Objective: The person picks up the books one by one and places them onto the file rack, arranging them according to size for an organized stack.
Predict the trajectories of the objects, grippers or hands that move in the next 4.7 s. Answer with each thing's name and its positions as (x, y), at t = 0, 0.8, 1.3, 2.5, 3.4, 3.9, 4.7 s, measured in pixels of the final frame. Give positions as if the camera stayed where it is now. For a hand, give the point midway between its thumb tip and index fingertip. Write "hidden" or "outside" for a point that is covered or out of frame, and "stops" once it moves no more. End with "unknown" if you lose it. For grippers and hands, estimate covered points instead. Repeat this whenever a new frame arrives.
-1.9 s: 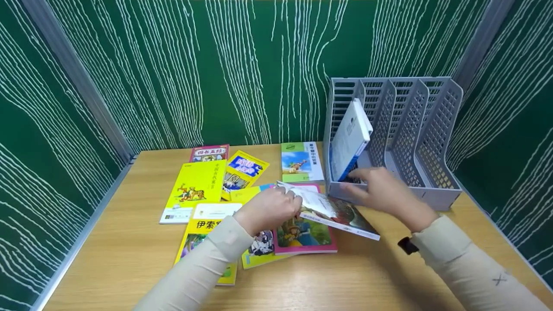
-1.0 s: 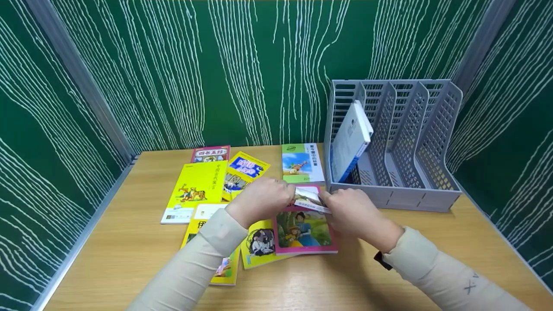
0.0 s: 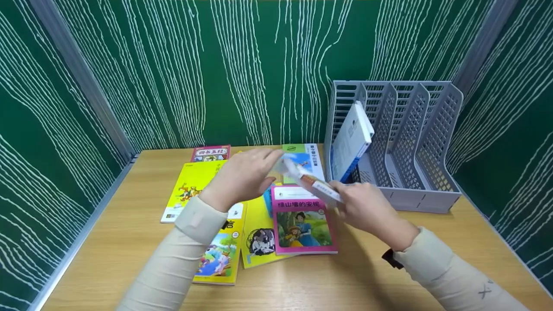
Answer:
white book with brown spine mark: (313, 181) (341, 131) (374, 119) (355, 127) (337, 134) (340, 137) (343, 137)
left hand: (292, 165) (267, 164) (267, 173) (239, 198) (236, 214) (233, 216) (225, 210)
right hand: (342, 193) (366, 155) (376, 139) (357, 148) (345, 156) (347, 158) (352, 151)

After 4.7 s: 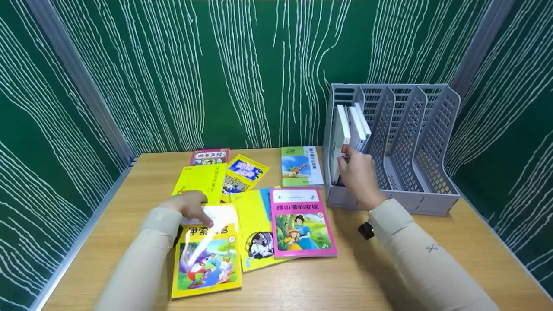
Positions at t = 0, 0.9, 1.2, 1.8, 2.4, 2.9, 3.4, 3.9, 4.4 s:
yellow Aesop's Fables book: (207, 250) (204, 243) (202, 240) (207, 221) (243, 188) (266, 178) (288, 172) (299, 172) (307, 168)
left hand: (224, 213) (216, 202) (212, 197) (206, 182) (224, 163) (244, 159) (260, 158) (268, 162) (275, 159)
right hand: (350, 154) (350, 157) (346, 161) (337, 161) (321, 159) (301, 174) (292, 190) (300, 184) (309, 175)

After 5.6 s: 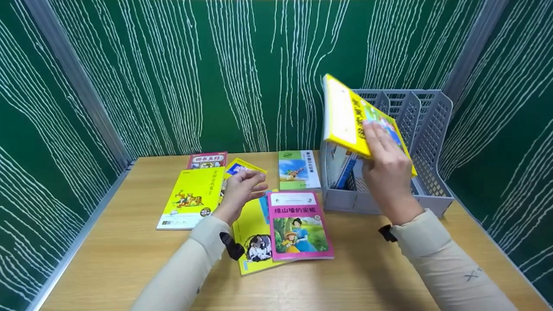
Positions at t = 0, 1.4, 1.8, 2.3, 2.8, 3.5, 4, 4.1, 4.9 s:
yellow Aesop's Fables book: (363, 128) (377, 130) (374, 137) (369, 145) (368, 150) (364, 152) stops
left hand: (274, 172) (285, 193) (295, 199) (295, 200) (292, 203) (280, 198) (282, 205) stops
right hand: (376, 131) (387, 140) (380, 147) (373, 153) (372, 157) (368, 166) (372, 165) (374, 163) (383, 153)

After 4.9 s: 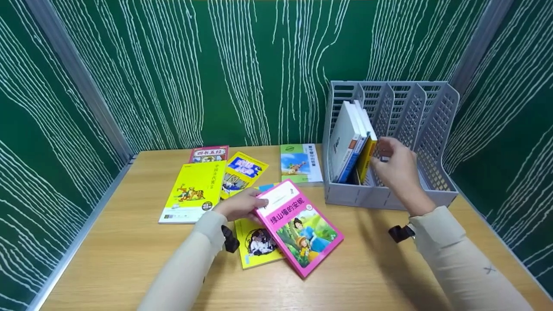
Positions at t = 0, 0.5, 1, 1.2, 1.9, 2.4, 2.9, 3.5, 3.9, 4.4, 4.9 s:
pink illustrated book: (297, 226) (290, 220) (296, 202) (298, 193) (310, 168) (318, 165) (326, 162) (353, 138) (362, 116) (391, 112) (392, 125)
left hand: (282, 199) (275, 192) (277, 182) (278, 177) (281, 167) (287, 168) (294, 164) (280, 157) (267, 156) (257, 164) (252, 173)
right hand: (386, 147) (370, 151) (345, 164) (336, 171) (314, 192) (319, 180) (326, 171) (358, 143) (392, 128) (409, 122) (399, 131)

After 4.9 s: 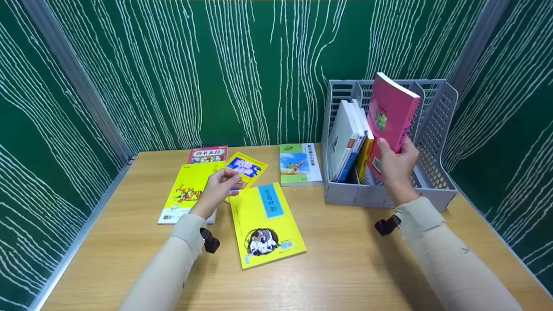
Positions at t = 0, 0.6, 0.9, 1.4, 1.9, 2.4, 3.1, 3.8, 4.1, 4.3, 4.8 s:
pink illustrated book: (391, 124) (383, 130) (382, 133) (377, 143) (374, 149) (373, 151) stops
left hand: (251, 173) (246, 177) (246, 182) (254, 188) (255, 193) (258, 195) (258, 198) (249, 203) (249, 203) (251, 201) (253, 193)
right hand: (398, 129) (391, 138) (387, 145) (382, 157) (378, 162) (374, 164) (376, 167) (387, 155) (386, 151) (381, 151) (362, 158)

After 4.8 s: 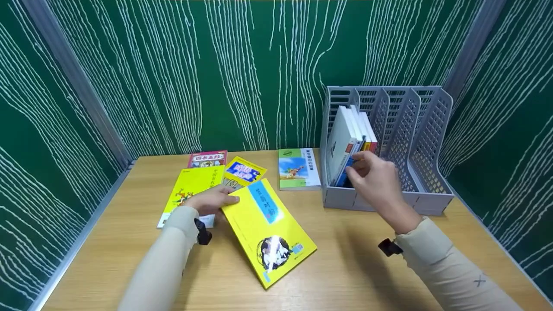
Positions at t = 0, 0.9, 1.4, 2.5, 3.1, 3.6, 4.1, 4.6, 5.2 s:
yellow book with blue title label: (268, 232) (281, 202) (295, 173) (319, 161) (329, 149) (360, 125) (391, 102) (409, 114) (403, 131)
left hand: (253, 197) (263, 176) (266, 164) (283, 164) (281, 154) (263, 153) (235, 154) (212, 161) (191, 171)
right hand: (361, 162) (320, 183) (307, 196) (325, 176) (341, 157) (375, 134) (417, 118) (425, 127) (412, 140)

